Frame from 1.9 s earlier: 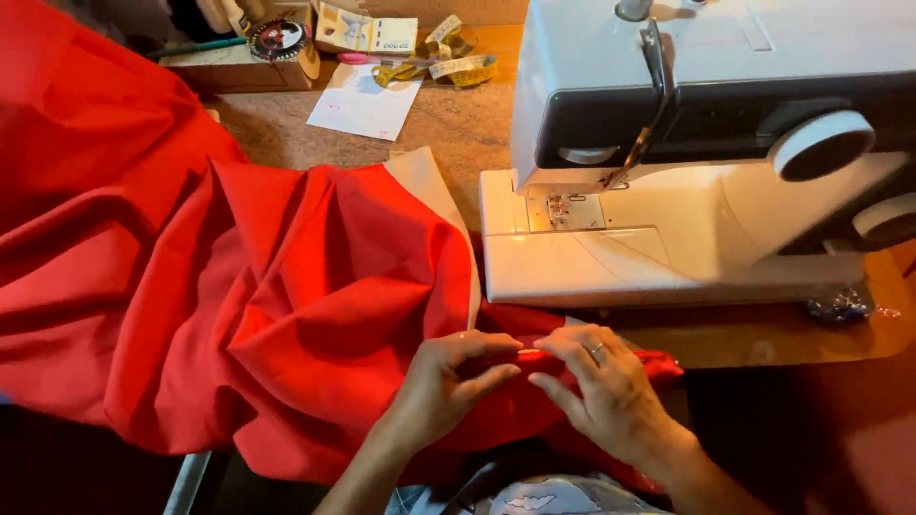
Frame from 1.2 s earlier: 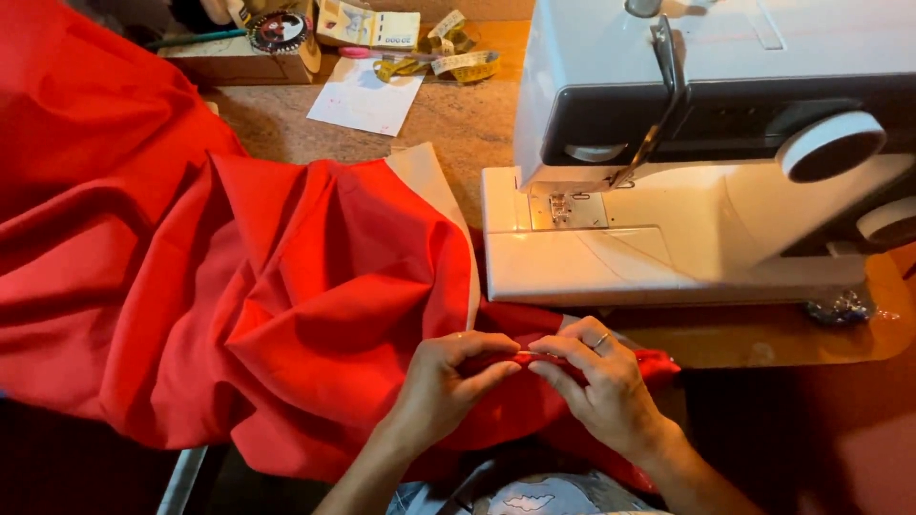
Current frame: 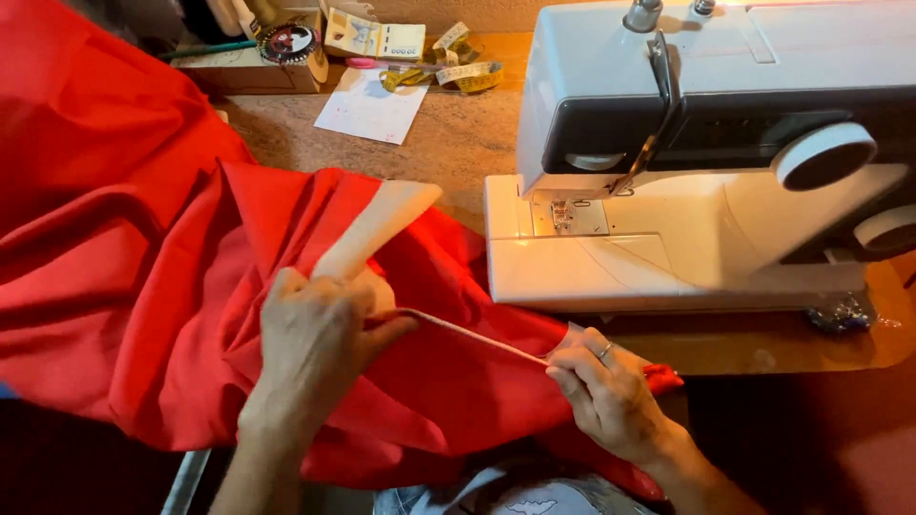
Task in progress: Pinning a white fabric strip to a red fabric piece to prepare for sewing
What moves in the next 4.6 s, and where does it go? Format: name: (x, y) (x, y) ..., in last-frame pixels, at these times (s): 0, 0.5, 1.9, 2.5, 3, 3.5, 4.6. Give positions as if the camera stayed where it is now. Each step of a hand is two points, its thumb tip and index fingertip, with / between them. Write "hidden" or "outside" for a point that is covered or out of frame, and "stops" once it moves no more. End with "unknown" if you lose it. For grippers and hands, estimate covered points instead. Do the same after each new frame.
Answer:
red fabric piece: (265, 265) (258, 294) (272, 285) (296, 266) (436, 259) stops
white fabric strip: (358, 255) (310, 261) (332, 264) (354, 257) (365, 250) stops
left hand: (414, 322)/(372, 321) (509, 370)/(515, 352) (513, 379)/(512, 380) (508, 362)/(497, 385) (495, 358)/(478, 381) stops
right hand: (554, 369)/(555, 366) (548, 371)/(550, 369) (534, 378)/(534, 375) (534, 381)/(538, 376) (875, 311)/(871, 310) (872, 314)/(862, 307) (828, 302)/(834, 308)

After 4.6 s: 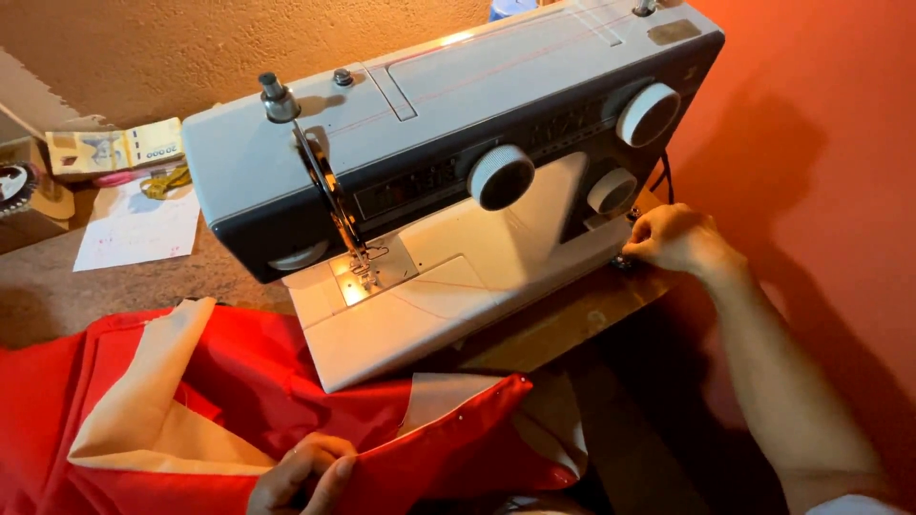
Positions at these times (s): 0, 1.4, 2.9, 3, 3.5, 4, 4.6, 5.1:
red fabric piece: (236, 386) (228, 390) outside outside outside outside outside outside
white fabric strip: (132, 426) (126, 428) (107, 442) (114, 439) (126, 437) (132, 435) (163, 424) (140, 426)
left hand: (349, 459)/(336, 492) (347, 461)/(333, 496) (330, 473)/(317, 508) (330, 472)/(315, 509) (333, 472)/(314, 510) (338, 467)/(319, 509) (339, 473)/(318, 512) (338, 475)/(312, 514)
right hand: (624, 250)/(632, 252) (663, 243)/(652, 224) (402, 457)/(402, 442) (401, 456)/(401, 443) (392, 459)/(397, 448) (391, 462)/(397, 456) (386, 473)/(399, 468) (380, 468)/(394, 469)

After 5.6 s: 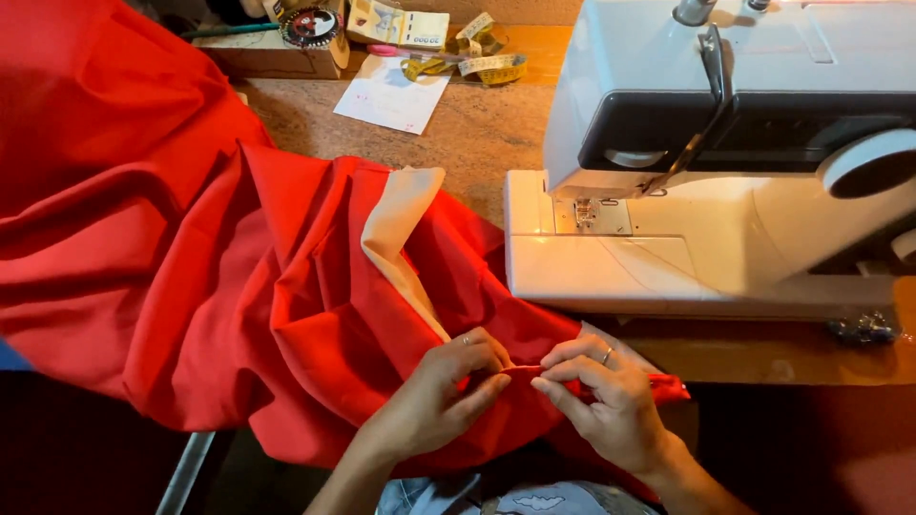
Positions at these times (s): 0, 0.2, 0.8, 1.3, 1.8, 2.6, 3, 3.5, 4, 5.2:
white fabric strip: (384, 249) (383, 248) (391, 248) (398, 251) (375, 293) (372, 293) (378, 295) (382, 293) (390, 297) (388, 300)
sewing pin: (532, 378) (529, 379) (536, 383) (545, 385) (639, 372) stops
left hand: (511, 376)/(494, 392) (508, 373)/(492, 391) (511, 373)/(487, 391) (519, 381)/(503, 399) (487, 381)/(497, 356) (477, 369)/(478, 353) (476, 371)/(486, 353) (480, 367)/(482, 361) (483, 372)/(473, 376) (491, 375)/(494, 368)
right hand: (537, 382)/(547, 382) (533, 386)/(545, 382) (541, 389)/(558, 391) (554, 390)/(555, 370) (603, 385)/(602, 356) (504, 369)/(505, 353) (506, 369)/(503, 352) (506, 371)/(502, 350) (504, 373)/(499, 352) (503, 378)/(501, 368)

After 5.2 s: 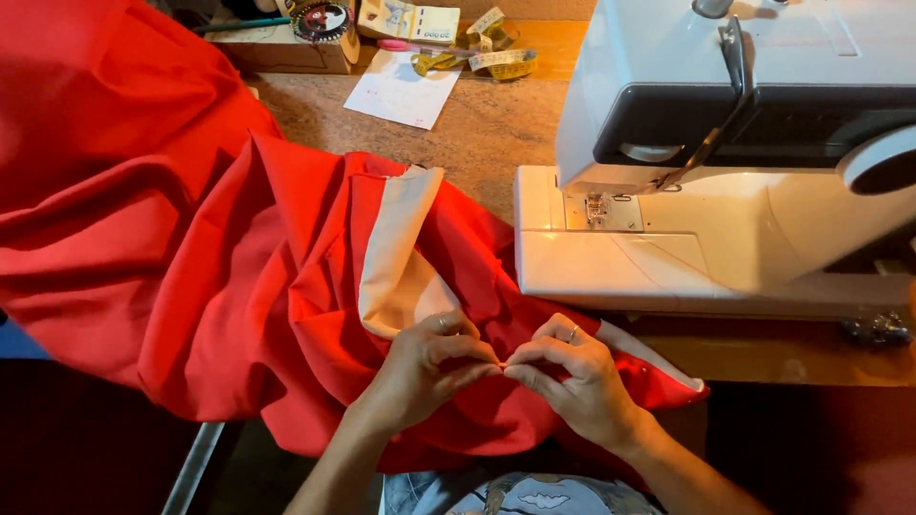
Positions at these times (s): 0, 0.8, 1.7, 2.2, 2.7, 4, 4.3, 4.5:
red fabric piece: (298, 267) (309, 266) (427, 246) (421, 246) (447, 241) (298, 274) stops
white fabric strip: (396, 293) (424, 307) (375, 262) (371, 264) (402, 263) (421, 310) stops
left hand: (498, 369)/(501, 362) (511, 395)/(500, 402) (451, 358)/(443, 369) (435, 364)/(435, 365) (468, 361)/(455, 369) (496, 363)/(473, 383) stops
right hand: (509, 373)/(508, 362) (531, 391)/(536, 393) (747, 359)/(730, 354) (857, 314)/(874, 295) (856, 319)/(860, 297) (565, 393)/(566, 390) (560, 383)/(562, 380) (561, 380)/(560, 378)

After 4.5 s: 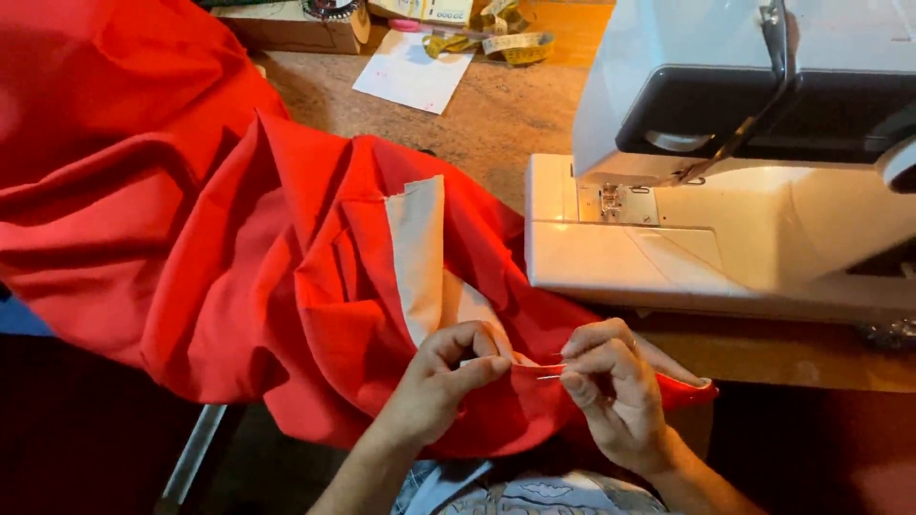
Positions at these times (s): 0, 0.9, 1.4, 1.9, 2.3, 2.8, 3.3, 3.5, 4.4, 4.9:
red fabric piece: (308, 257) (304, 259) (308, 259) (307, 259) (308, 259) (309, 259) (310, 258) (309, 258) (294, 223) (298, 245)
white fabric strip: (432, 303) (431, 302) (442, 307) (430, 302) (428, 302) (431, 303) (437, 307) (441, 310) (443, 306) (426, 341)
sewing pin: (550, 378) (538, 379) (537, 385) (531, 375) (524, 378) (530, 387) (533, 404) hidden hidden hidden
left hand: (509, 359)/(484, 372) (500, 357)/(482, 370) (508, 363)/(492, 370) (506, 355)/(483, 377) (506, 358)/(486, 379) (505, 370)/(488, 379) (519, 388)/(500, 395) (528, 399)/(508, 406) (320, 304)/(336, 298) (397, 320)/(395, 300)
right hand: (572, 375)/(570, 374) (546, 385)/(555, 385) (547, 388)/(553, 394) (538, 379)/(545, 383) (524, 386)/(534, 381) (534, 392)/(544, 395) (530, 423)/(554, 415) (531, 437)/(574, 409) (634, 356)/(638, 356) (605, 353)/(607, 344)

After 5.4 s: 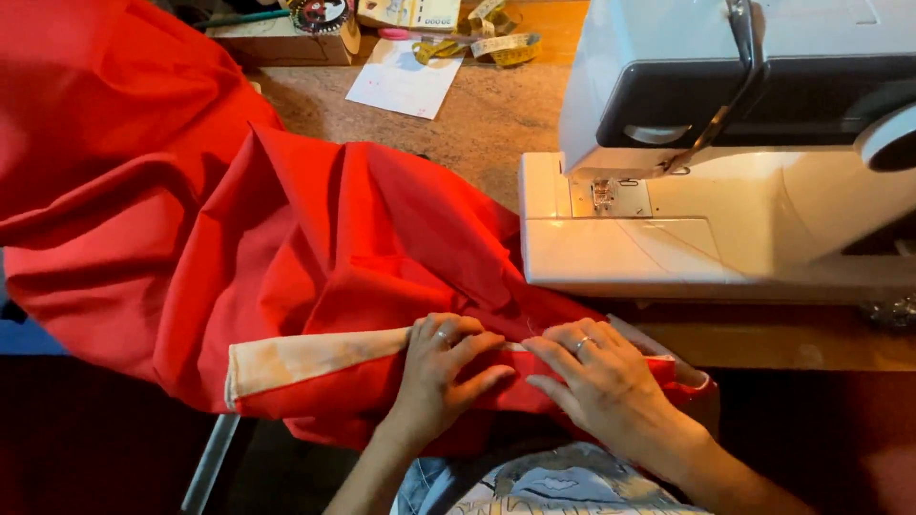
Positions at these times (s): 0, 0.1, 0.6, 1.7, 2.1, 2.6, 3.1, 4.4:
red fabric piece: (293, 257) (292, 259) (296, 260) (301, 259) (303, 258) (303, 258) (305, 259) (448, 238)
white fabric strip: (372, 346) (371, 346) (376, 340) (389, 349) (390, 353) (382, 356) (382, 356) (577, 364)
left hand: (509, 371)/(502, 341) (509, 370)/(502, 342) (509, 364)/(506, 348) (526, 382)/(527, 383) (522, 377)/(519, 403) (517, 396)/(528, 367) (517, 381)/(517, 375) (485, 366)/(473, 378)
right hand: (533, 375)/(530, 341) (526, 367)/(528, 340) (526, 365)/(528, 350) (535, 395)/(531, 365) (532, 379)/(534, 372) (538, 375)/(544, 377) (532, 394)/(529, 369) (624, 390)/(603, 345)

